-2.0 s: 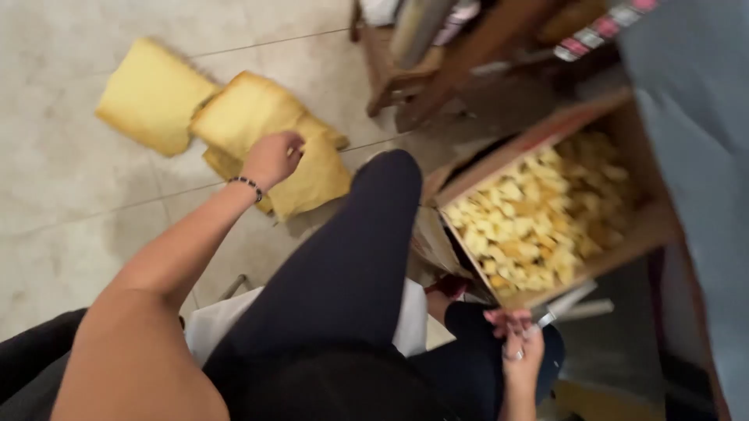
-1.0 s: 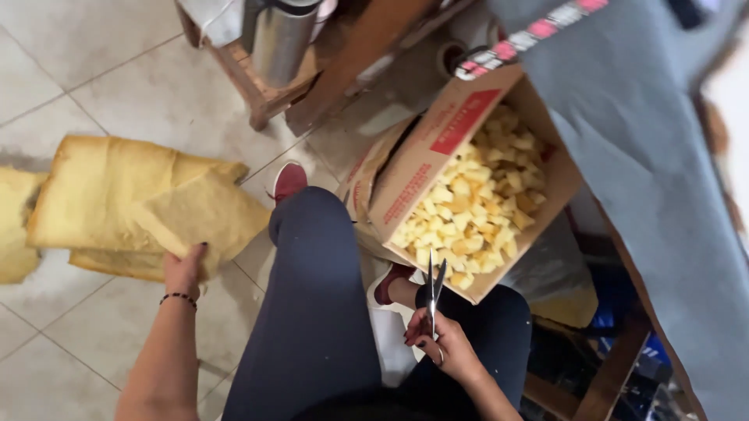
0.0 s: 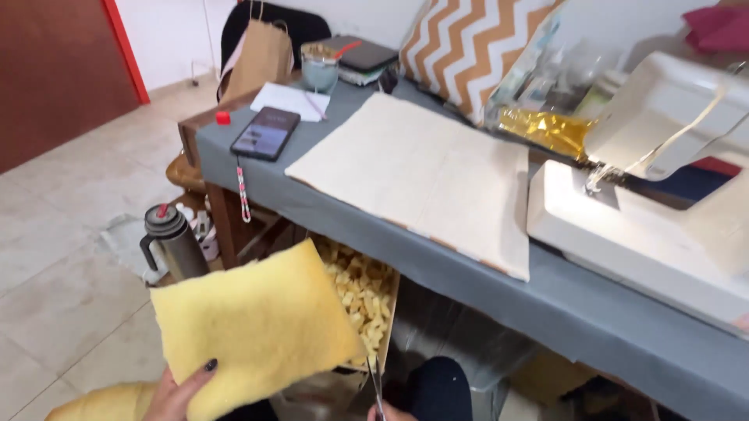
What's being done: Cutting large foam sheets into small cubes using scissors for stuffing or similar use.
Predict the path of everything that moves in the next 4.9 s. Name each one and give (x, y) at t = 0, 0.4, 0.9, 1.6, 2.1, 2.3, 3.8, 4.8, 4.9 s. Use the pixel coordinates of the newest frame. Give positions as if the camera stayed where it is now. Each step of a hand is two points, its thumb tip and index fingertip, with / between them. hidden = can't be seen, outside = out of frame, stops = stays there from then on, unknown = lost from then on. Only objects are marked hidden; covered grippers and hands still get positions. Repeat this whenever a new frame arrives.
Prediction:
metal scissors: (378, 395) (376, 411) (371, 407) (363, 403) (350, 401) (355, 414) (395, 370) (357, 397) (358, 396)
yellow foam sheet: (255, 325) (255, 321) (251, 333) (246, 328) (257, 331) (258, 338) (278, 336) (251, 316) (251, 317)
left hand: (212, 365)/(206, 341) (216, 367)/(211, 339) (222, 386)/(210, 350) (203, 376)/(188, 342) (262, 344)/(234, 263) (281, 338)/(256, 303) (269, 366)/(256, 350) (244, 353)/(226, 321) (245, 353)/(227, 321)
right hand: (370, 412)/(367, 418) outside outside outside outside/(368, 412) outside/(367, 415) outside/(372, 385) outside outside

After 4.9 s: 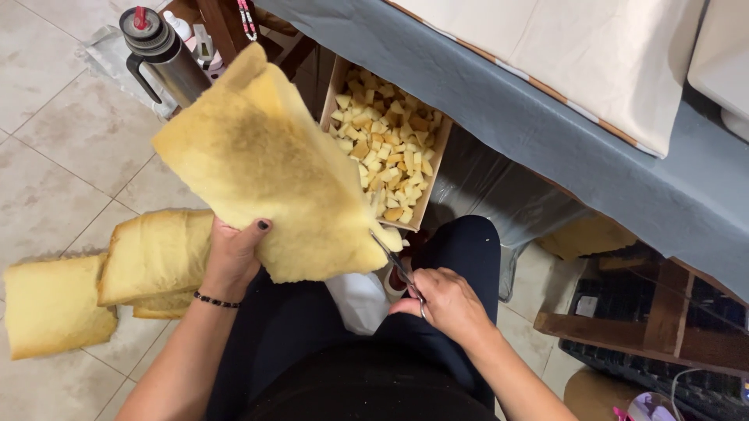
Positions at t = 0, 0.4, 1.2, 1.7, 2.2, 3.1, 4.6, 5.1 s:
metal scissors: (394, 261) (413, 281) (421, 272) (449, 278) (447, 275) (450, 266) (484, 233) (466, 229)
yellow foam sheet: (275, 175) (302, 193) (322, 216) (359, 238) (356, 233) (379, 239) (392, 239) (396, 243)
left hand: (273, 214)/(248, 175) (286, 235)/(278, 192) (294, 212)/(270, 75) (317, 223)/(337, 191) (319, 218)/(329, 178) (339, 228)/(348, 192) (377, 208)/(385, 173) (385, 208)/(378, 194)
right hand: (392, 311)/(417, 297) (401, 340)/(420, 290) (411, 302)/(447, 287) (437, 322)/(465, 264) (440, 299)/(472, 279) (457, 310)/(504, 283) (493, 275)/(497, 205) (473, 283)/(483, 214)

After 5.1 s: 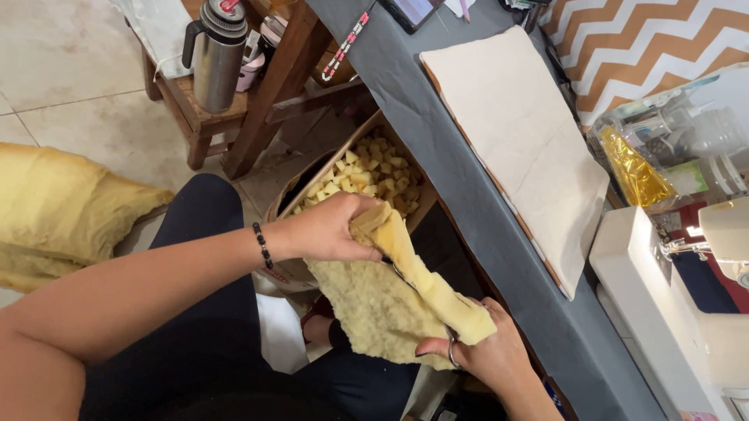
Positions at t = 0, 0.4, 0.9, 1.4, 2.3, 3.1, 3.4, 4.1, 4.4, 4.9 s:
metal scissors: (426, 304) (434, 303) (429, 314) (438, 302) (435, 293) (421, 287) (411, 272) (506, 337) (574, 214) (543, 180)
yellow foam sheet: (380, 292) (383, 299) (383, 303) (384, 304) (385, 305) (383, 314) (375, 309) (357, 260) (378, 264) (373, 276)
left hand: (385, 259)/(381, 245) (382, 262)/(396, 237) (395, 275)/(410, 244) (396, 268)/(403, 240) (398, 253)/(414, 229) (402, 254)/(378, 256) (392, 247)/(399, 251) (355, 209)/(341, 200) (363, 224)/(359, 210) (387, 248)/(403, 205)
right hand: (418, 352)/(443, 297) (420, 351)/(417, 267) (415, 358)/(436, 295) (418, 347)/(464, 331) (425, 337)/(440, 286) (406, 343)/(441, 305) (401, 329)/(444, 316) (504, 390)/(515, 360) (548, 256)/(575, 246) (387, 285)/(408, 232)

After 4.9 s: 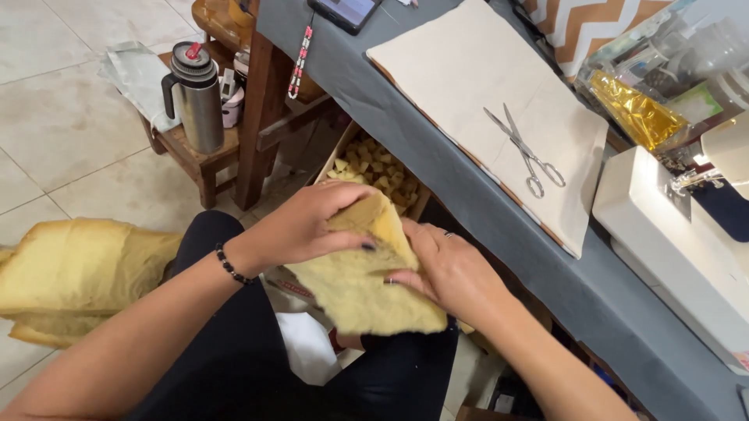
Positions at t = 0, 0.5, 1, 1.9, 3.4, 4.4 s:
metal scissors: (521, 145) (521, 145) (521, 145) (521, 145) (610, 158) (424, 309)
yellow foam sheet: (369, 275) (321, 188) (242, 128) (334, 204) (295, 226) (284, 264)
long yellow foam strip: hidden (439, 341) (420, 324) hidden hidden hidden
left hand: (373, 245)/(382, 201) (369, 210)/(367, 215) (222, 87)/(249, 123) (266, 222)/(203, 139) (252, 247)/(262, 185) (312, 248)/(300, 210)
right hand: (386, 281)/(397, 226) (392, 277)/(402, 292) (391, 285)/(404, 290) (392, 281)/(416, 240) (595, 196)/(626, 165) (413, 350)/(441, 320)

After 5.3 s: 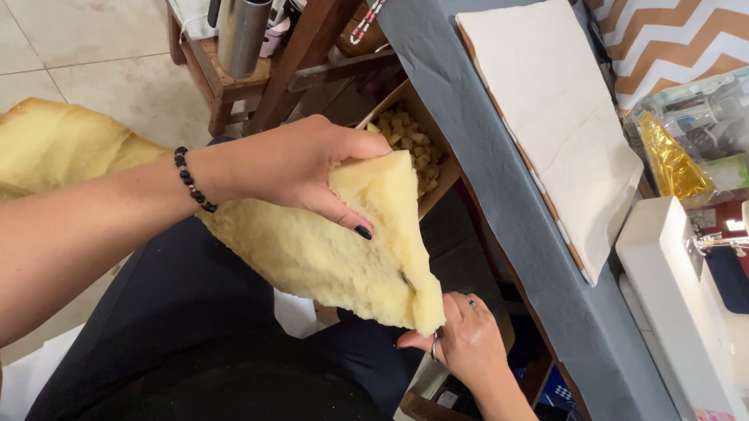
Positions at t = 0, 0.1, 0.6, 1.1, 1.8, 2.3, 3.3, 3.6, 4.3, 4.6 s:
metal scissors: (421, 304) (422, 306) (426, 309) (497, 260) (592, 194) (572, 198) stops
yellow foam sheet: (330, 240) (331, 240) (344, 253) (354, 261) (358, 224) (268, 141) (288, 180) (114, 61) (254, 111) (372, 157)
short yellow foam strip: hidden hidden hidden hidden hidden hidden hidden (454, 327) (406, 228) (406, 228)
left hand: (364, 237)/(378, 190) (366, 233)/(375, 192) (386, 249)/(384, 208) (390, 246)/(391, 210) (402, 216)/(363, 167) (357, 224)/(376, 188) (325, 227)/(317, 236) (113, 64)/(151, 79) (237, 154)/(285, 131) (357, 161)/(377, 76)
right hand: (400, 344)/(436, 301) (403, 338)/(438, 309) (411, 356)/(453, 304) (461, 315)/(457, 325) (582, 243)/(602, 201) (354, 254)/(365, 237) (354, 291)/(382, 307) (453, 334)/(458, 358) (337, 226)/(374, 159) (429, 223)/(449, 198)

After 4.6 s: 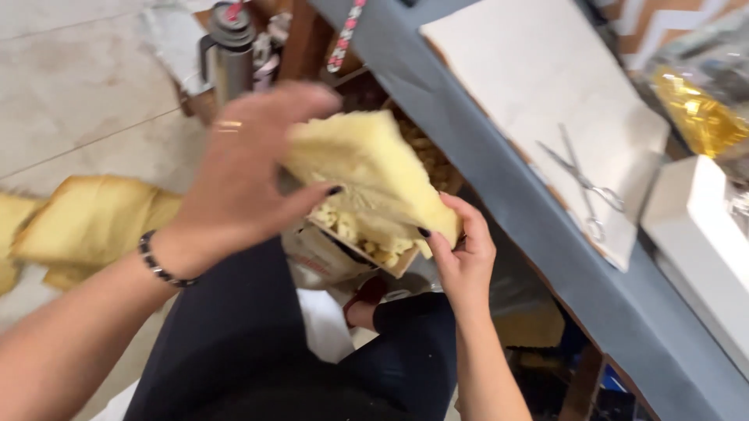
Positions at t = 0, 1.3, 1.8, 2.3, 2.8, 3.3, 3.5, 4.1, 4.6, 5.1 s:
metal scissors: (580, 178) (595, 196) (494, 253) (397, 275) (395, 276) (394, 289) (394, 272) (384, 265) (411, 272) (394, 224)
yellow foam sheet: (363, 175) (310, 166) (304, 176) (323, 189) (320, 188) (318, 208) (311, 197) (305, 187) (289, 183) (292, 198)
left hand: (340, 187)/(339, 104) (251, 203)/(248, 159) (257, 198)/(250, 174) (291, 207)/(275, 188) (282, 202)/(275, 183) (282, 226)/(280, 200) (279, 220)/(275, 191) (275, 200)/(258, 181) (260, 201)/(242, 177) (258, 213)/(242, 188)
right hand: (432, 230)/(448, 200) (608, 237)/(610, 211) (460, 297)/(468, 290) (382, 310)/(378, 294) (370, 311)/(393, 319) (365, 326)/(382, 285) (363, 314)/(392, 310) (367, 309)/(373, 299) (391, 298)/(400, 279) (375, 243)/(384, 231)

